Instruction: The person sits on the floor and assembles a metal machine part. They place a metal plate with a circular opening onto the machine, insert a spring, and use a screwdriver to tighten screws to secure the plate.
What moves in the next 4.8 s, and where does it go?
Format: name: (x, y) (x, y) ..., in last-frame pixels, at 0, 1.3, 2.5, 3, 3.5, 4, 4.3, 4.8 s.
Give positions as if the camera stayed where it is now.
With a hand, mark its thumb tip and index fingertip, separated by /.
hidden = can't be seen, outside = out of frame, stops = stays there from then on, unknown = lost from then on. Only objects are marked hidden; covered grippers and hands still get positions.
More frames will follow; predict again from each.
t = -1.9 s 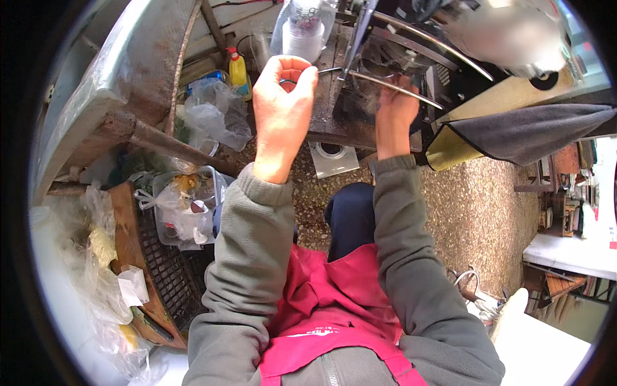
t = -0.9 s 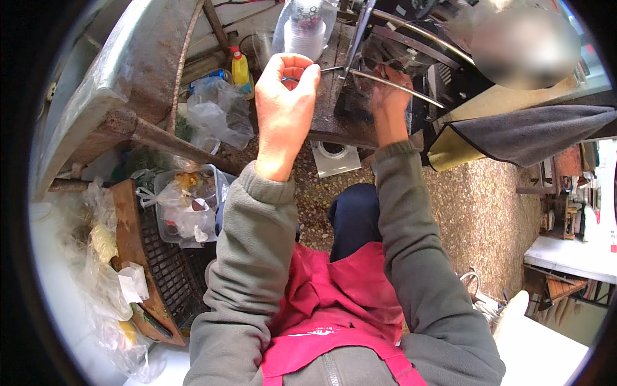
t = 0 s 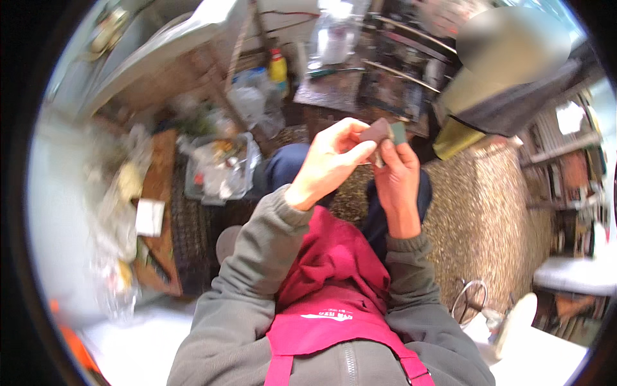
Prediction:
brown and green abrasive pads: (384, 135) hidden hidden hidden hidden hidden (227, 166) (227, 166)
clear plastic film strip with cut-out holes: hidden hidden (391, 83) (409, 92) (409, 92) (409, 92) (400, 94) (394, 94)
left hand: (375, 145)/(376, 131) (321, 120)/(344, 127) (370, 67)/(358, 48) (393, 58)/(385, 48) outside (388, 38)/(382, 27) (391, 93)/(376, 78) (386, 96)/(386, 87)
right hand: (387, 142)/(381, 133) (358, 196)/(356, 193) (385, 94)/(385, 95) (510, 84)/(518, 69) (481, 9)/outside (468, 92)/(463, 87) (408, 110)/(418, 100) (403, 101)/(397, 102)

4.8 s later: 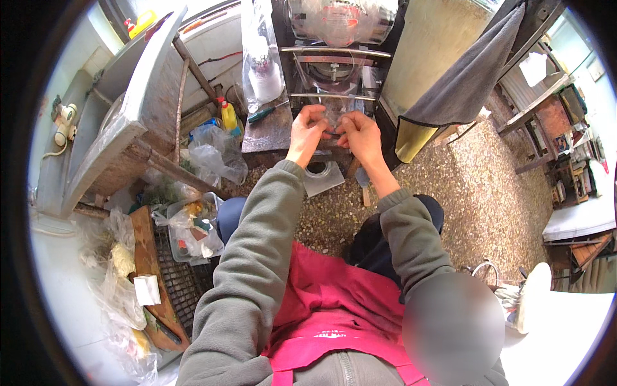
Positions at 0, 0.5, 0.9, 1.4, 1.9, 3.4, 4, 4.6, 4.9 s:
roll of printed sealing film: (342, 20) (342, 20) (342, 20) (342, 20) (342, 20) (342, 20) (342, 20) (336, 3) (342, 6)
clear plastic film strip with cut-out holes: (333, 116) (335, 117) (334, 119) (335, 119) (334, 120) (334, 119) (345, 104) (336, 107) (330, 116)
left hand: (326, 120)/(324, 110) (323, 123)/(321, 120) (321, 131)/(314, 127) (315, 126)/(321, 117) (309, 125)/(314, 124) (299, 122)/(306, 124) (313, 117)/(318, 116) (305, 112)/(314, 115) (307, 107)/(291, 86)
right hand: (345, 120)/(340, 122) (356, 125)/(351, 127) (358, 127)/(352, 128) (360, 131)/(354, 132) (358, 134)/(354, 134) (362, 136)/(358, 135) (376, 131)/(374, 130) outside (397, 59)/(370, 28)

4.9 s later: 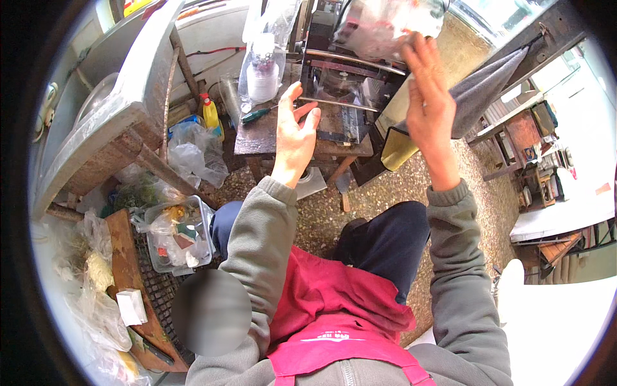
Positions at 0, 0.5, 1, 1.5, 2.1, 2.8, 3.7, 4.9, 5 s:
square metal plate with circular opening and rods: (309, 181) (309, 181) (309, 181) (303, 166) (341, 230) (327, 199) (336, 194) (396, 237) (398, 239)
left hand: (316, 112)/(301, 89) (299, 122)/(293, 108) (288, 203)/(282, 200) (280, 211)/(276, 210) (269, 221)/(270, 224) (300, 245)/(296, 248) (315, 263)/(313, 268) (305, 193)/(308, 195) (307, 193)/(312, 195)
right hand: (419, 81)/(406, 51) (389, 135)/(386, 129) (321, 198)/(323, 197) (312, 187)/(311, 185) (347, 221)/(343, 221) (360, 223)/(355, 221) (370, 228)/(364, 227) (394, 234)/(387, 226) (394, 234)/(387, 225)

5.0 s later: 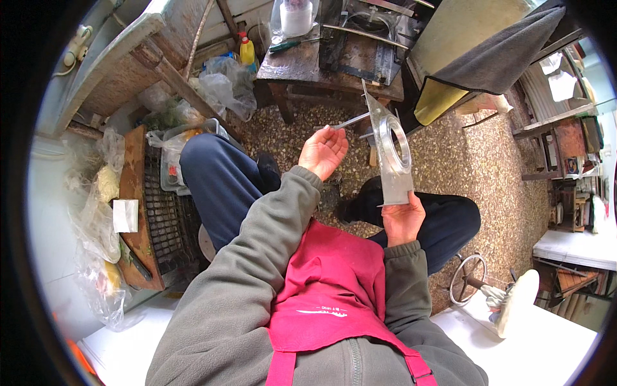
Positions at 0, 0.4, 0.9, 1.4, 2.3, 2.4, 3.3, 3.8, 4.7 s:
square metal plate with circular opening and rods: (391, 150) (398, 151) (394, 151) (406, 154) (411, 146) (407, 144) (431, 146) (467, 153) (457, 151)
dark metal bracket with spring: (328, 196) (328, 196) (328, 196) (328, 196) (328, 196) (330, 195) (340, 159) (345, 165) (341, 173)
left hand: (326, 127)/(331, 130) (335, 123)/(340, 127) (360, 115)/(362, 114) (373, 131)/(372, 124) (321, 198)/(316, 185) (322, 198)/(319, 188) (333, 154)/(319, 152) (344, 144)/(330, 143) (341, 152)/(325, 150)
right hand: (413, 191)/(406, 179) (414, 192)/(407, 179) (399, 196)/(392, 187) (396, 195)/(395, 188) (401, 197)/(399, 189) (402, 196)/(397, 188) (424, 196)/(419, 188) (456, 188)/(449, 180) (453, 186)/(446, 179)

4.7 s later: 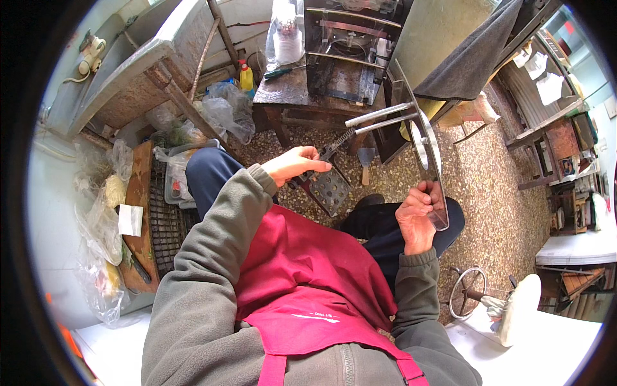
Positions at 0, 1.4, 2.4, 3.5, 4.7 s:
square metal plate with circular opening and rods: (425, 152) (423, 154) (415, 153) (402, 154) (395, 162)
left hand: (327, 168)/(313, 166) (328, 170)/(314, 168) (328, 159)/(323, 161) (321, 147)/(327, 149) (322, 137)/(333, 145)
right hand: (434, 192)/(426, 186) (433, 195)/(425, 185) (429, 197)/(418, 187) (425, 198)/(417, 191) (420, 195)/(414, 191)

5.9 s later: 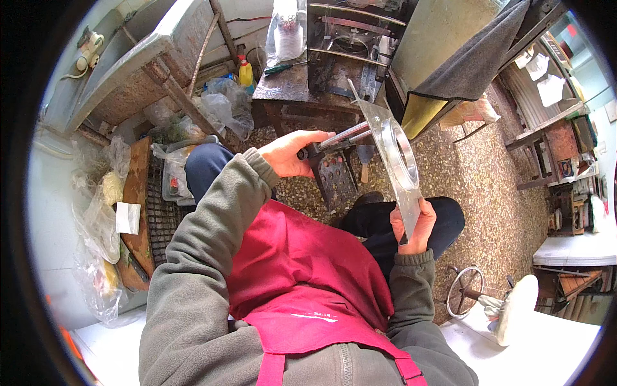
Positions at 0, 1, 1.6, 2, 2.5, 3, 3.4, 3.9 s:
square metal plate with circular opening and rods: (396, 162) (399, 159) (388, 165) (398, 169) (363, 167) (339, 144) (351, 125) (349, 121)
dark metal bracket with spring: (334, 176) (336, 174) (335, 163) (334, 157) (314, 143) (339, 134) (351, 117) (350, 114)
left hand: (326, 134)/(338, 139) (311, 127)/(330, 136) (314, 138)/(330, 127) (329, 150)/(327, 120) (325, 151)/(316, 124) (293, 110)/(315, 113) (309, 90)/(328, 98) (314, 83)/(332, 93)
right hand: (422, 195)/(412, 188) (419, 198)/(409, 189) (413, 203)/(400, 181) (411, 204)/(399, 182) (394, 199)/(384, 183) (373, 175)/(367, 169) (381, 153)/(375, 149) (375, 151)/(371, 147)

